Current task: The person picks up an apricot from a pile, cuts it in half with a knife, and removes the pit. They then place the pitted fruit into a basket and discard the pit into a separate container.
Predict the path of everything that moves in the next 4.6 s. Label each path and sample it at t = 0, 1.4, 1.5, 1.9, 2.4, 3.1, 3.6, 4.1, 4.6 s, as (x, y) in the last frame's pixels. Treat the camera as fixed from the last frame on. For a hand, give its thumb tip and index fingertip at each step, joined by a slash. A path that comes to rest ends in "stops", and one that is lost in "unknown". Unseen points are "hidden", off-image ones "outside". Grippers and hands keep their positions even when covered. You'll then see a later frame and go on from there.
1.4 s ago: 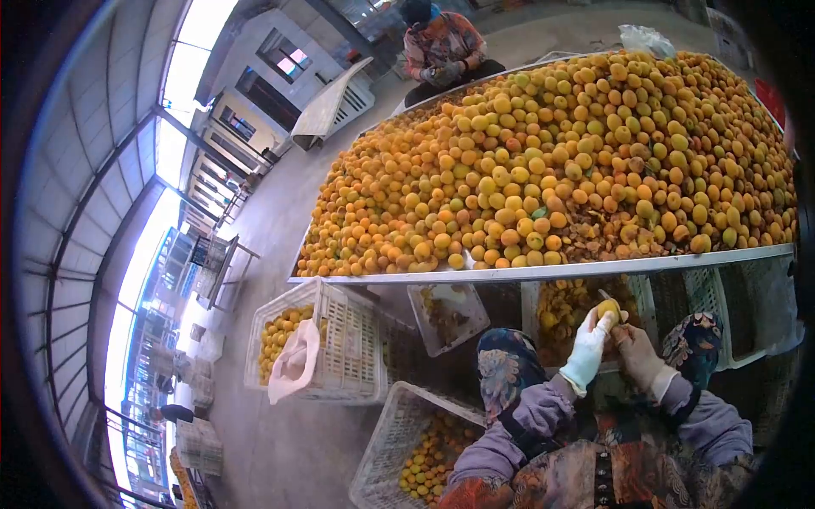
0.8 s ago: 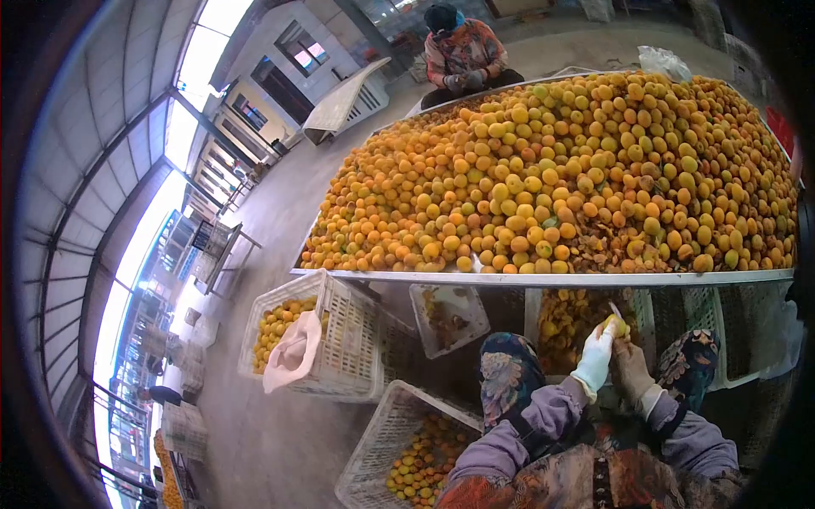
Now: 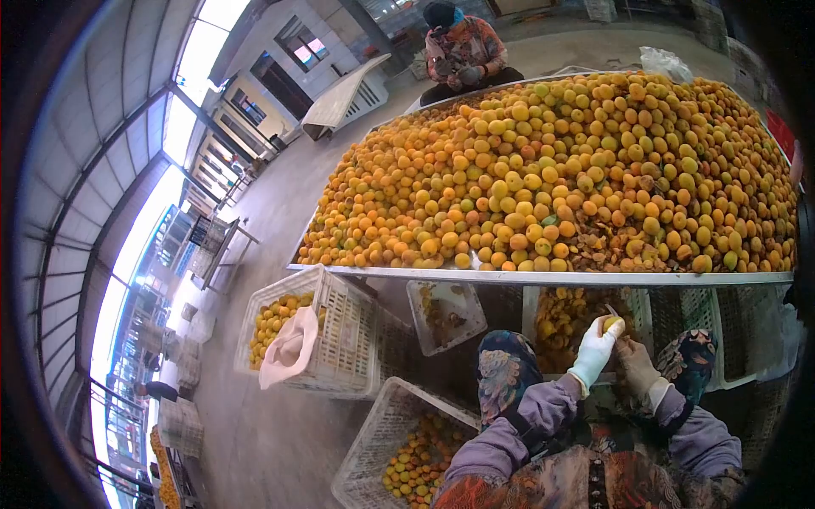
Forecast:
curved knife with red handle: (619, 322) (611, 334) (613, 334) (617, 332) (678, 280) (686, 286) (676, 293) (670, 294) (684, 283)
yellow-orange apricot: (613, 326) (595, 326) (598, 325) (591, 327) (608, 339) (623, 347) (629, 347) (626, 355) (637, 340)
left hand: (616, 320)/(615, 316) (583, 321)/(599, 320) (587, 325)/(597, 318) (580, 321)/(587, 312) (597, 317)/(618, 327) (612, 325)/(627, 336) (625, 329)/(632, 337) (632, 342)/(634, 341) (636, 331)/(641, 329)
right hand: (615, 342)/(609, 350) (602, 335)/(598, 355) (605, 334)/(600, 354) (608, 332)/(602, 349) (664, 281)/(655, 296) (663, 284)/(658, 299) (663, 285)/(660, 299) (650, 293)/(647, 303) (669, 278)/(665, 292)

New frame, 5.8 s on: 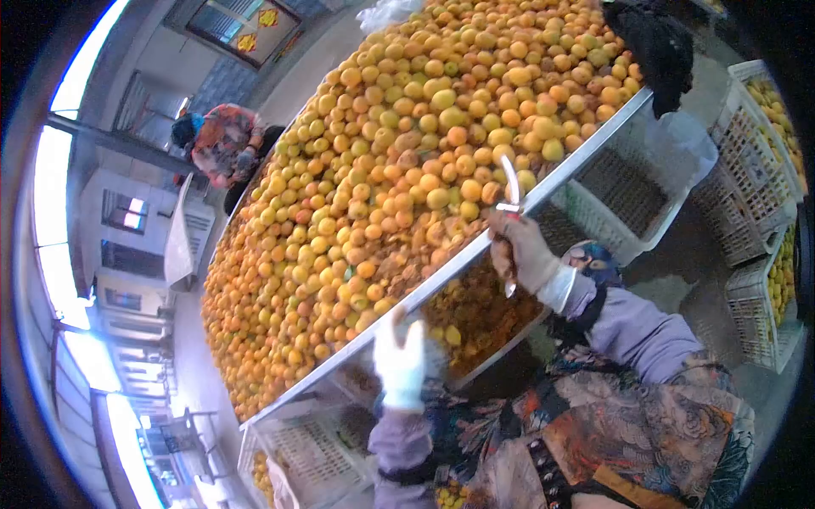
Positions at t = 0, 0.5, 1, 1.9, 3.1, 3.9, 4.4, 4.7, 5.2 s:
curved knife with red handle: (514, 213) (508, 217) (502, 222) (499, 224) (496, 226) (490, 226) (489, 230) (488, 234) (464, 296)

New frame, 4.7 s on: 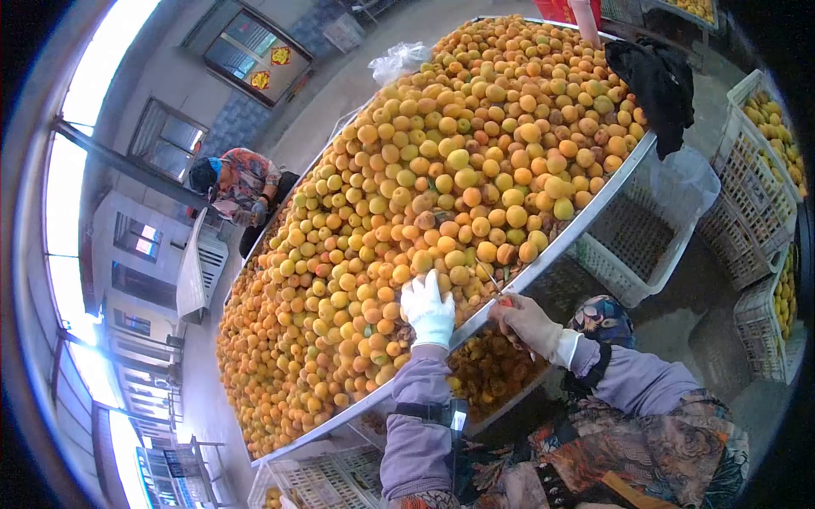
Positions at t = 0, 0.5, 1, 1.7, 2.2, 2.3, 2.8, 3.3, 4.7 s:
curved knife with red handle: (503, 298) (482, 358) (491, 348) (480, 411) (488, 412) (489, 410) (499, 414) (505, 404) (504, 404)
orange apricot with dark spot: hidden (440, 361) (461, 408) (460, 427) (468, 425) (471, 422) (480, 424) (484, 417) (473, 410)
left hand: (448, 295)/(433, 273) (440, 376)/(432, 346) (456, 424)/(456, 388) (456, 444)/(454, 406) (462, 439)/(466, 405) (464, 436)/(468, 404) (473, 432)/(483, 406) (487, 424)/(485, 400) (462, 420)/(475, 395)
right hand: (493, 308)/(496, 317) (476, 367)/(477, 370) (479, 365)/(476, 383) (472, 422)/(480, 430) (480, 428)/(487, 434) (482, 427)/(485, 430) (492, 429)/(492, 429) (490, 416)/(500, 425) (505, 417)/(530, 433)

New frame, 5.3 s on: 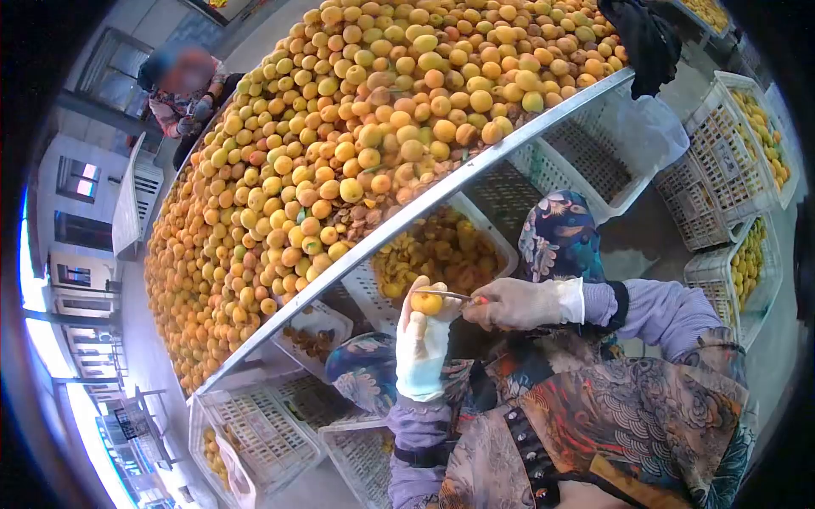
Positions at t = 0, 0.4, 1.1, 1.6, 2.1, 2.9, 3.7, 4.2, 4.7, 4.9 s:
curved knife with red handle: (471, 299) (470, 297) (471, 299) (468, 299) (463, 298) (452, 291) (459, 285) (451, 282) stops
orange apricot with dark spot: (427, 300) (425, 299) (419, 304) (427, 296) (432, 288) (433, 281) (434, 279) (439, 279) stops
left hand: (415, 315)/(424, 280) (413, 314)/(423, 278) (390, 311)/(431, 284) (398, 301)/(432, 276) (421, 291)/(429, 269) (414, 279)/(438, 269) (425, 281)/(429, 263) (416, 278)/(443, 270) (422, 271)/(445, 268) (419, 267)/(447, 267)
right hand: (463, 313)/(478, 325) (462, 313)/(483, 325) (462, 318)/(481, 321) (460, 318)/(473, 318) (454, 312)/(462, 314) (441, 301)/(452, 318) (449, 297)/(475, 313) (442, 293)/(452, 310) (434, 278)/(425, 287) (431, 278)/(423, 291)

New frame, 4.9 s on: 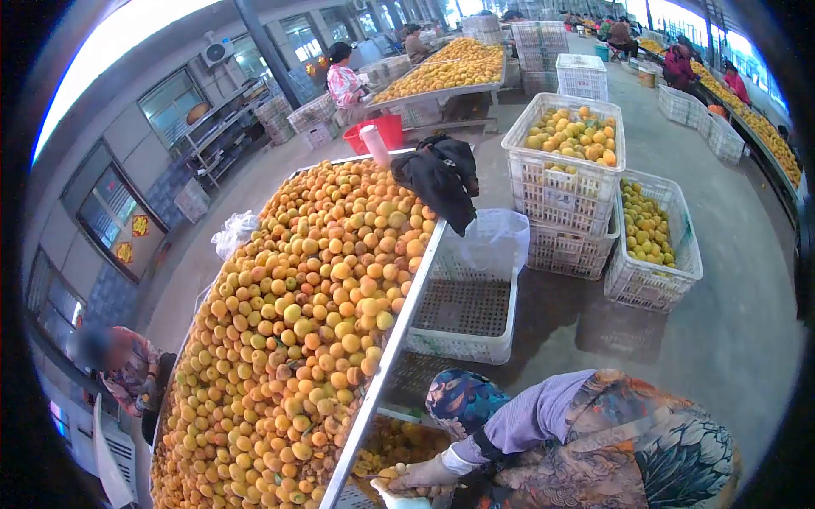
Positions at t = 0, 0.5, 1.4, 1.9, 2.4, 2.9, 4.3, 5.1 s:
curved knife with red handle: (395, 481) (389, 483) (379, 463) (375, 468) (374, 484) (374, 471) (402, 487) (411, 484)
left hand: (375, 480)/(395, 470) (366, 489)/(385, 471) (380, 486)/(384, 484) (369, 488)/(375, 478) (375, 495)/(385, 480) (372, 493)/(381, 478) (388, 498)/(367, 490) (389, 494)/(377, 486)
right hand: (388, 483)/(391, 492) (388, 490)/(404, 498) (375, 473)/(390, 476) (372, 483)/(383, 476) (380, 496)/(385, 483) (375, 487)/(381, 483) (402, 497)/(424, 496) (410, 493)/(439, 494)

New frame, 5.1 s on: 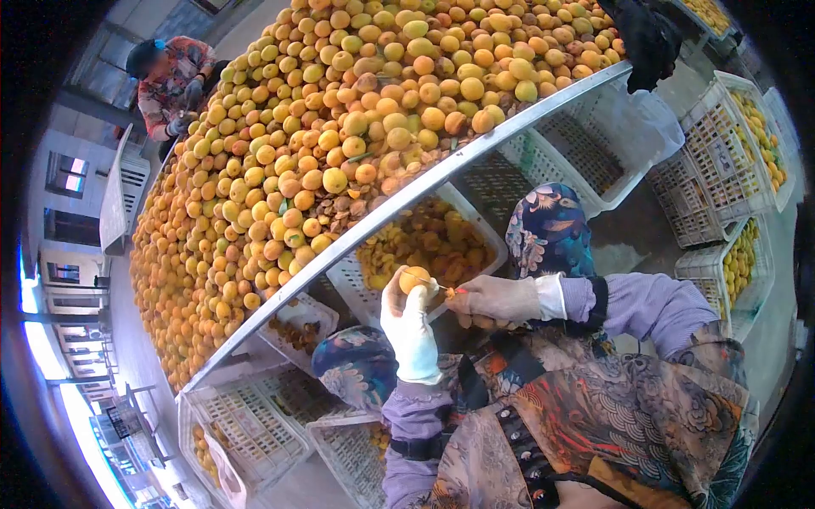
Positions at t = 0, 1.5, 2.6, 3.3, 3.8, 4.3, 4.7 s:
curved knife with red handle: (451, 291) (437, 244) (418, 244) (405, 227) (415, 228) (409, 204) (432, 200)
round orange apricot: (414, 281) (413, 286) (411, 274) (400, 281) (393, 285) (383, 305) (422, 302)
left hand: (417, 289)/(404, 270) (414, 290)/(393, 270) (413, 272)/(405, 266) (387, 255)/(393, 252) (358, 287)/(393, 274) (354, 303)/(395, 289) (405, 291)/(427, 287)
right hand: (446, 304)/(471, 323) (425, 257)/(431, 267) (407, 253)/(406, 263) (398, 242)/(401, 243) (405, 245)/(406, 242) (395, 224)/(399, 236) (406, 217)/(413, 254)

